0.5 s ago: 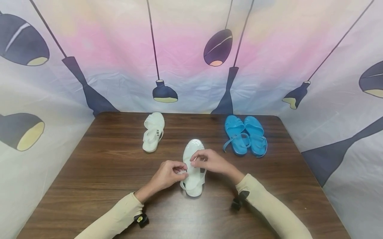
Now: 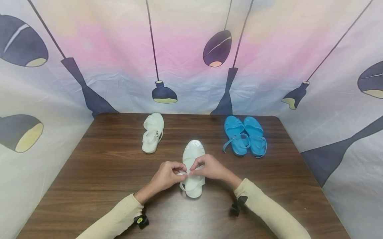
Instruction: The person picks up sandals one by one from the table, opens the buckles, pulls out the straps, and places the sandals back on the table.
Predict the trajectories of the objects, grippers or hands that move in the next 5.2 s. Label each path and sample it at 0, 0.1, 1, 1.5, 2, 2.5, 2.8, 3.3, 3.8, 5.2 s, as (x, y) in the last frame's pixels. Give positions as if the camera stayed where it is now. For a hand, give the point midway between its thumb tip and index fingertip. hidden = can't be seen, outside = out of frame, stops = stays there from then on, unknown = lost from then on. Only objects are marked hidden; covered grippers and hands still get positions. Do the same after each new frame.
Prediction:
right hand: (186, 173) (187, 174) (188, 171) (184, 170) (183, 172) (186, 172) (188, 171) (193, 168) (197, 165) (183, 156)

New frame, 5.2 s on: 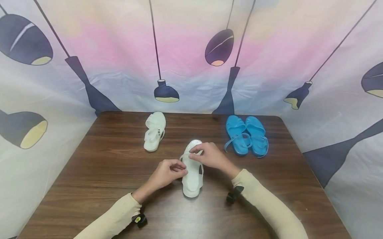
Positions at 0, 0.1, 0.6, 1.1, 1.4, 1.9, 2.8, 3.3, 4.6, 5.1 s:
white sandal: (192, 169) (192, 169) (193, 169) (193, 168) (193, 168) (193, 167) (186, 150) (172, 137) (131, 129) (132, 131)
left hand: (182, 171) (182, 171) (180, 171) (182, 173) (183, 174) (182, 171) (173, 154) (157, 140) (115, 133) (116, 133)
right hand: (184, 155) (187, 155) (199, 166) (194, 175) (194, 175) (193, 175) (188, 158) (174, 145) (152, 134) (151, 135)

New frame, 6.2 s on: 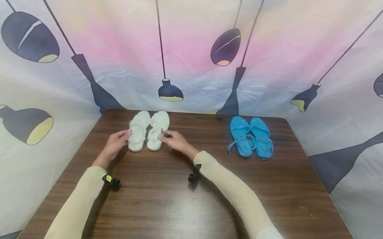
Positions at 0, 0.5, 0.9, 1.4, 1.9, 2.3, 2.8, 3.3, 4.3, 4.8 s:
blue sandal: (242, 136) (242, 136) (242, 136) (242, 136) (242, 136) (242, 136) (242, 136) (242, 136) (241, 136) (227, 138)
left hand: (125, 131) (123, 123) (151, 123) (187, 126) (213, 129) (223, 132) (233, 136) (236, 137) (234, 137) (218, 141)
right hand: (155, 134) (163, 127) (183, 120) (218, 120) (241, 125) (244, 131) (244, 135) (243, 135) (242, 132) (227, 135)

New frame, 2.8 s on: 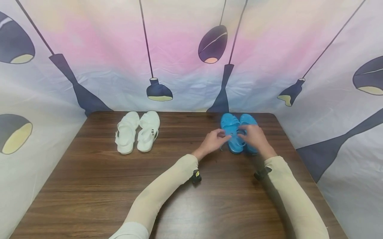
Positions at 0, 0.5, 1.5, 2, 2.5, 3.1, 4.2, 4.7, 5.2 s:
blue sandal: (233, 133) (233, 133) (231, 133) (217, 136) (201, 147) (195, 161) (193, 165) stops
left hand: (224, 134) (227, 135) (224, 135) (209, 139) (192, 150) (184, 165) (177, 173) stops
right hand: (234, 132) (233, 132) (232, 129) (218, 133) (202, 144) (194, 160) (183, 166) (181, 171) (180, 172)

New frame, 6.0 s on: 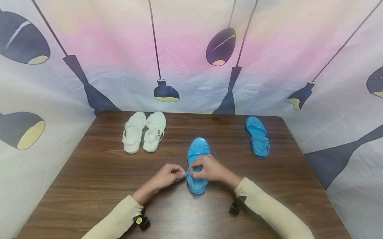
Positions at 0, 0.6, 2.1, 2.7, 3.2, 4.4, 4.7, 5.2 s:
left hand: (180, 175) (181, 175) (182, 174) (181, 172) (181, 174) (182, 168) (184, 166) (185, 162)

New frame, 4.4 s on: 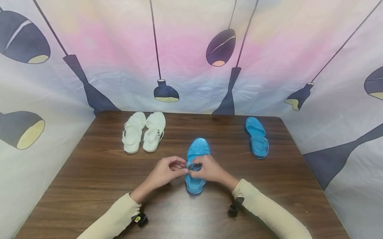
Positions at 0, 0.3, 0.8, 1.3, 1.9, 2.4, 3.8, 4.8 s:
left hand: (182, 168) (184, 166) (185, 162) (174, 166) (171, 174) (183, 168) (188, 171) (187, 171)
right hand: (187, 173) (189, 173) (188, 173) (183, 171) (183, 170) (189, 166) stops

